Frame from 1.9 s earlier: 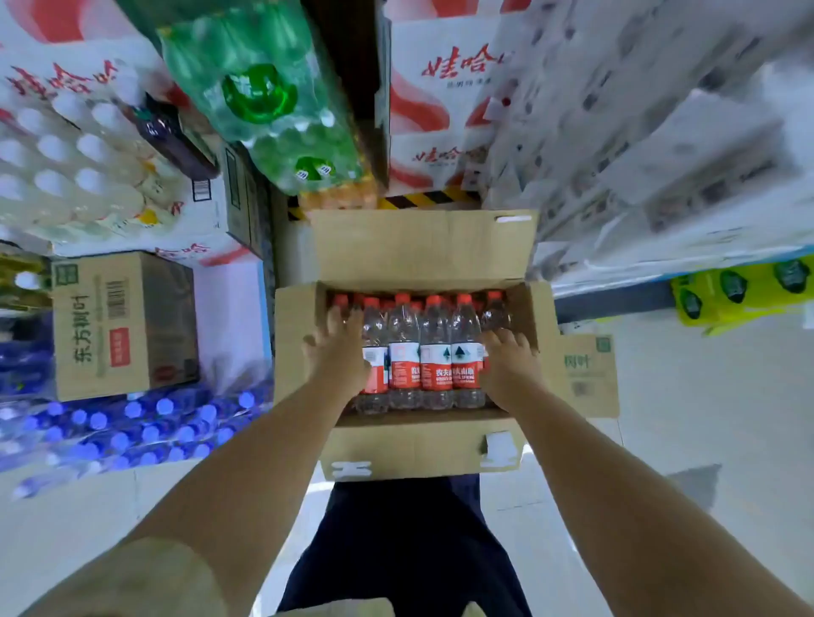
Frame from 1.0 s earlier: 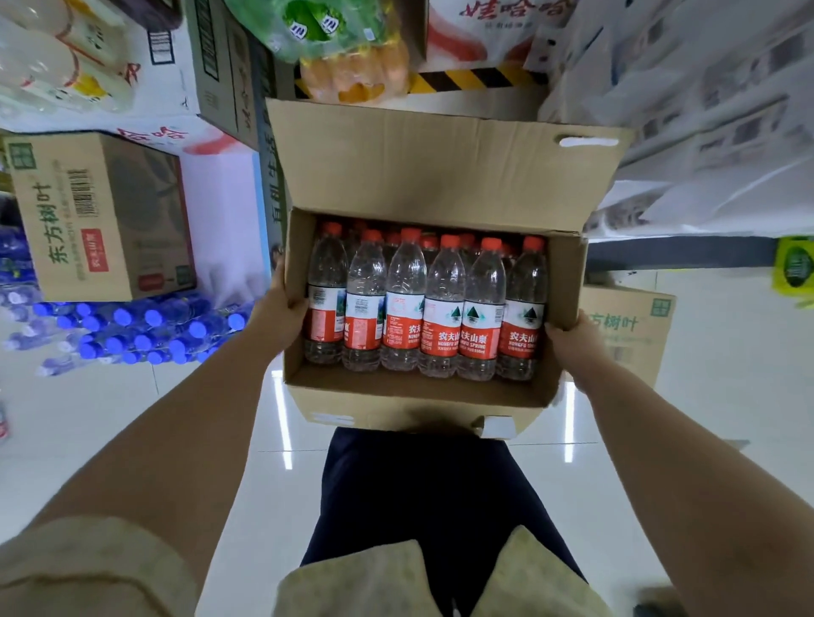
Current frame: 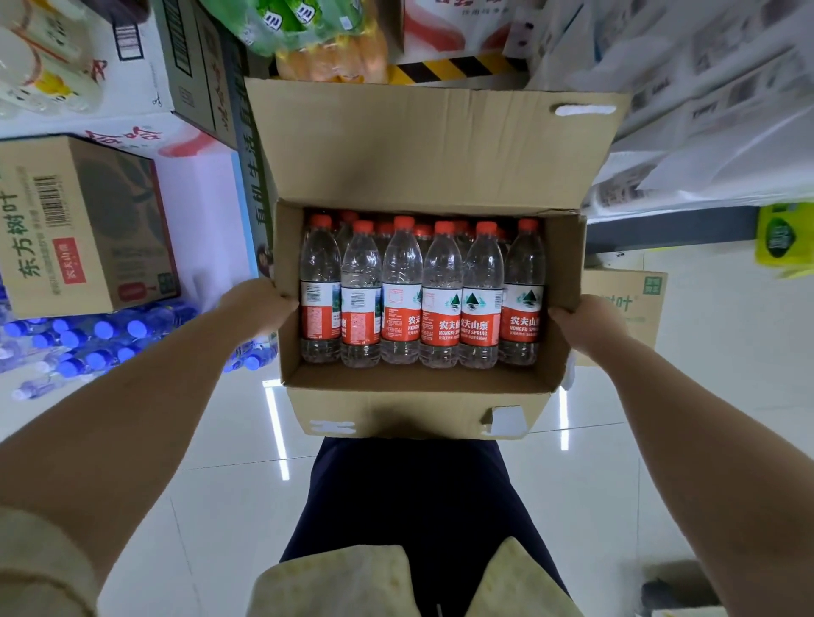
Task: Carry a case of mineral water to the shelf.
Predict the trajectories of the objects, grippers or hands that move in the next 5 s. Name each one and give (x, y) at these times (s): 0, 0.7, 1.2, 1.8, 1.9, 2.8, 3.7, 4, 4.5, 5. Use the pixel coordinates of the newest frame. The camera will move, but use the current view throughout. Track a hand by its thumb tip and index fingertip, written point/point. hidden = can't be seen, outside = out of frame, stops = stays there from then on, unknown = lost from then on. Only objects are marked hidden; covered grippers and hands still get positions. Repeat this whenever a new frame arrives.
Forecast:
open cardboard case of water: (426, 286) (406, 295) (356, 330) (305, 437) (292, 459) outside outside outside outside outside
red-capped water bottle: (402, 294) (379, 308) (326, 353) (297, 475) (285, 497) outside outside outside outside outside
red-capped water bottle: (441, 298) (423, 310) (375, 342) (338, 448) (324, 470) outside outside outside outside outside
red-capped water bottle: (361, 296) (336, 316) (280, 372) (262, 509) (253, 533) outside outside outside outside outside
red-capped water bottle: (482, 298) (468, 306) (425, 326) (378, 416) (362, 436) outside outside outside outside outside
red-capped water bottle: (523, 295) (515, 300) (472, 309) (412, 389) (392, 408) outside outside outside outside outside
red-capped water bottle: (320, 291) (293, 314) (235, 381) (229, 527) (222, 551) outside outside outside outside outside
left hand: (286, 293)/(276, 313) (264, 319)/(251, 344) (209, 391)/(208, 393) (211, 530)/(217, 547) (208, 554)/(216, 564) outside outside outside outside outside
right hand: (556, 306)/(562, 326) (559, 315)/(565, 334) (516, 315)/(538, 336) (458, 381)/(472, 385) (435, 398)/(450, 403) outside outside outside outside outside

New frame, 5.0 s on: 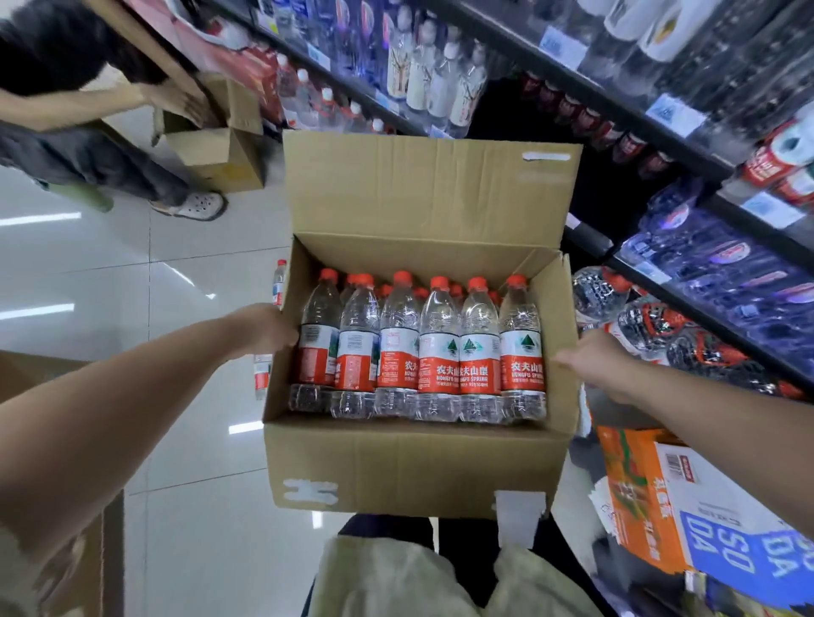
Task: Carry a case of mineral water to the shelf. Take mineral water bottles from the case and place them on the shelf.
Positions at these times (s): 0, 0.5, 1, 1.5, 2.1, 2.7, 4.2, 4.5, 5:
open cardboard case of water: (422, 333) (420, 249) (429, 235) (425, 273) (418, 294) (418, 285) (425, 287) stops
red-capped water bottle: (398, 346) (402, 259) (411, 238) (413, 272) (407, 293) (407, 284) (414, 284) stops
red-capped water bottle: (439, 351) (435, 260) (438, 247) (433, 285) (423, 302) (423, 293) (428, 294) (428, 294) (426, 301)
red-capped water bottle: (356, 347) (366, 271) (381, 239) (388, 268) (386, 290) (388, 282) (396, 279) stops
red-capped water bottle: (481, 352) (467, 265) (466, 263) (452, 301) (439, 315) (439, 305) stops
red-capped water bottle: (521, 349) (499, 266) (496, 275) (475, 315) (459, 325) (458, 315) stops
red-capped water bottle: (317, 341) (335, 263) (357, 223) (373, 251) (372, 277) (376, 271) (383, 266) stops
left hand: (288, 338)/(283, 339) (315, 254)/(309, 259) (346, 201)/(332, 210) (369, 236)/(354, 241) (364, 266)/(354, 270) (366, 260)/(353, 264) (400, 292)/(404, 284) (416, 268)/(416, 261) (431, 273)/(417, 264)
right hand: (555, 359)/(570, 361) (522, 255)/(533, 254) (510, 267)/(514, 279) (486, 312)/(486, 319) (468, 321)/(468, 327) (468, 313)/(470, 314) (461, 301)/(475, 291) (441, 283)/(448, 280) (432, 276)/(442, 285)

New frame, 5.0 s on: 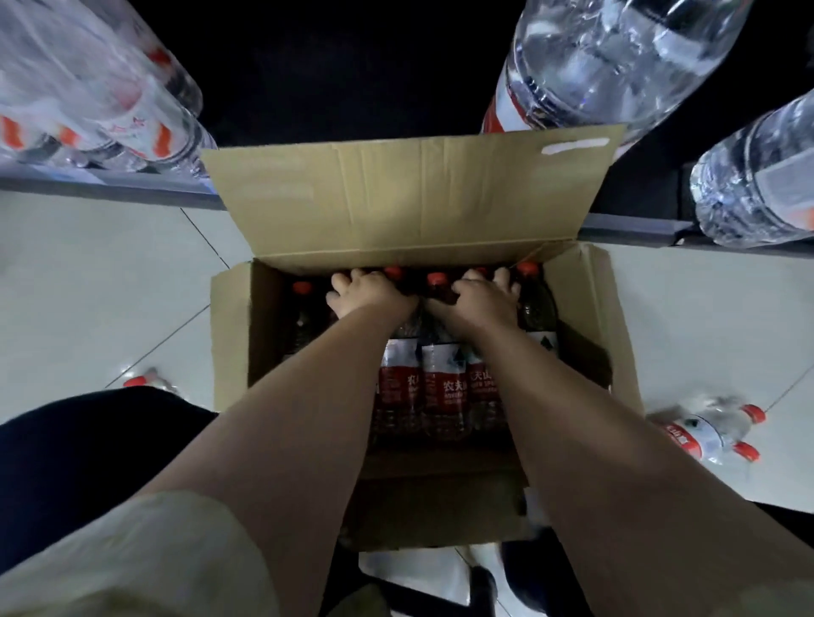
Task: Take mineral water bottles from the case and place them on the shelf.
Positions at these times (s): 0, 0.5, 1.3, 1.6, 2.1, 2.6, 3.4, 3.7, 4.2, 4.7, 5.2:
red-capped water bottle: (398, 354) (397, 387) (368, 435) hidden hidden hidden hidden outside outside outside outside
red-capped water bottle: (444, 357) (453, 382) (633, 530) hidden hidden hidden hidden hidden outside outside outside
left hand: (419, 289)/(374, 280) (429, 340)/(396, 314) (437, 420)/(362, 276) unknown
right hand: (423, 296)/(453, 291) (439, 325)/(463, 311) (500, 442)/(573, 274) unknown

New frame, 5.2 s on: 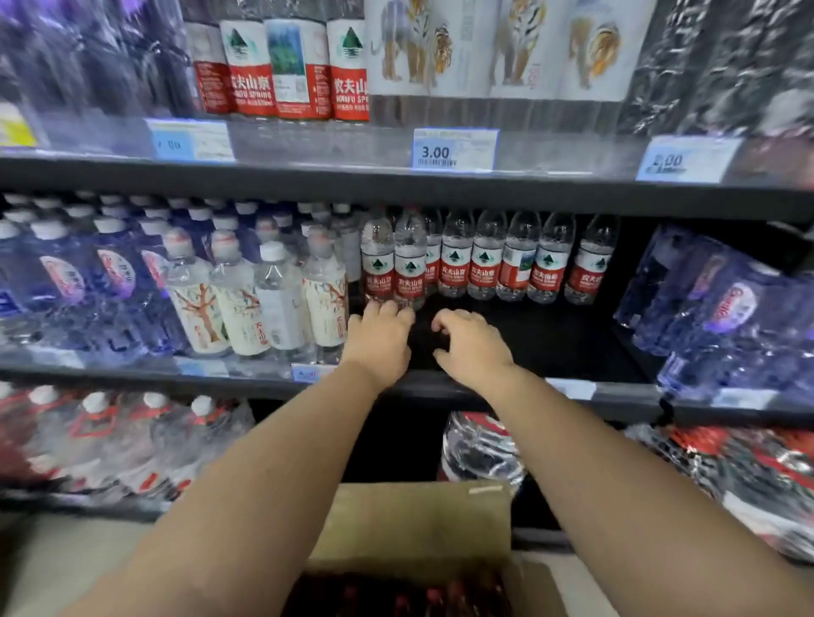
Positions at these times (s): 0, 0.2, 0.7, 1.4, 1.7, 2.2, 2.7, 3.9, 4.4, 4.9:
red-capped water bottle: outside outside outside outside outside outside outside (371, 558) (402, 382) (426, 284)
red-capped water bottle: outside outside outside outside outside outside outside (480, 584) (500, 394) (494, 289)
left hand: (401, 341)/(403, 316) (397, 433)/(400, 401) outside/(388, 613) outside outside outside outside (378, 609)/(393, 595) (431, 409)/(415, 399) (450, 298)/(423, 268)
right hand: (437, 351)/(434, 330) (451, 446)/(432, 424) outside/(452, 614) outside outside outside outside outside/(493, 583) (476, 470)/(505, 410) (476, 320)/(504, 279)

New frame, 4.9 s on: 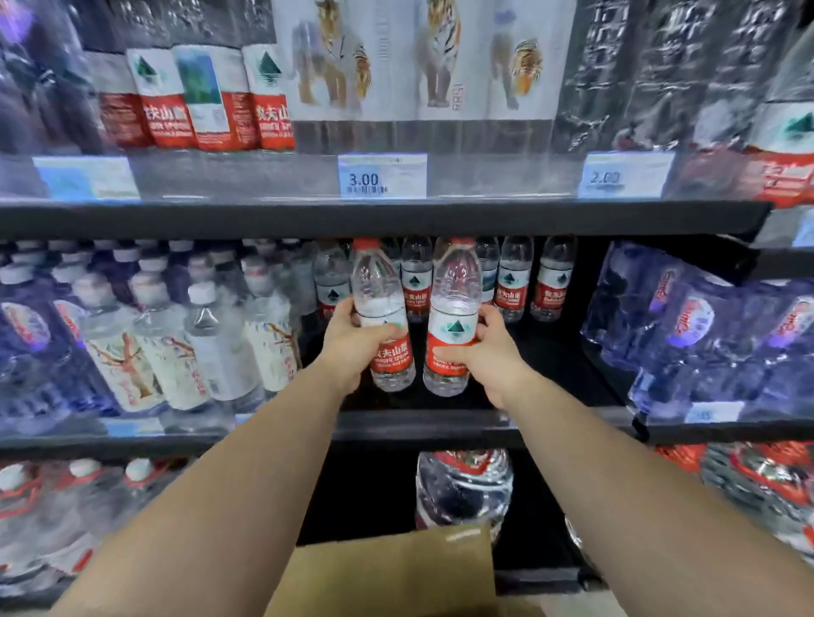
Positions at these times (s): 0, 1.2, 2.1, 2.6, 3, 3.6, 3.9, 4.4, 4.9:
red-capped water bottle: (383, 317) (400, 286) stops
red-capped water bottle: (453, 318) (436, 286) stops
left hand: (405, 332)/(375, 301) (399, 314)/(375, 304) (374, 385)/(380, 352) outside outside outside outside outside outside
right hand: (433, 355)/(462, 308) (424, 319)/(447, 297) (423, 410)/(426, 373) outside outside outside outside outside outside

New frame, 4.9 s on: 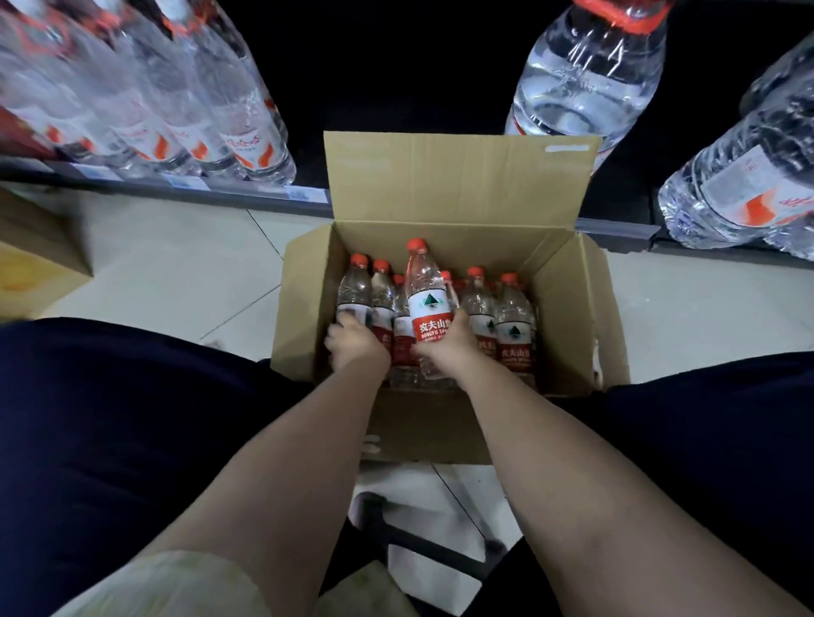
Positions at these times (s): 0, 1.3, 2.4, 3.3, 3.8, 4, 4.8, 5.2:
red-capped water bottle: (430, 309) (486, 259) (532, 180) outside outside outside outside outside
red-capped water bottle: (354, 312) (431, 259) (413, 187) outside outside outside outside outside
left hand: (371, 335)/(340, 318) (436, 292)/(455, 275) (419, 170)/(442, 189) outside outside outside outside outside
right hand: (414, 348)/(446, 315) (462, 308)/(485, 283) (490, 241)/(541, 192) outside outside outside outside outside

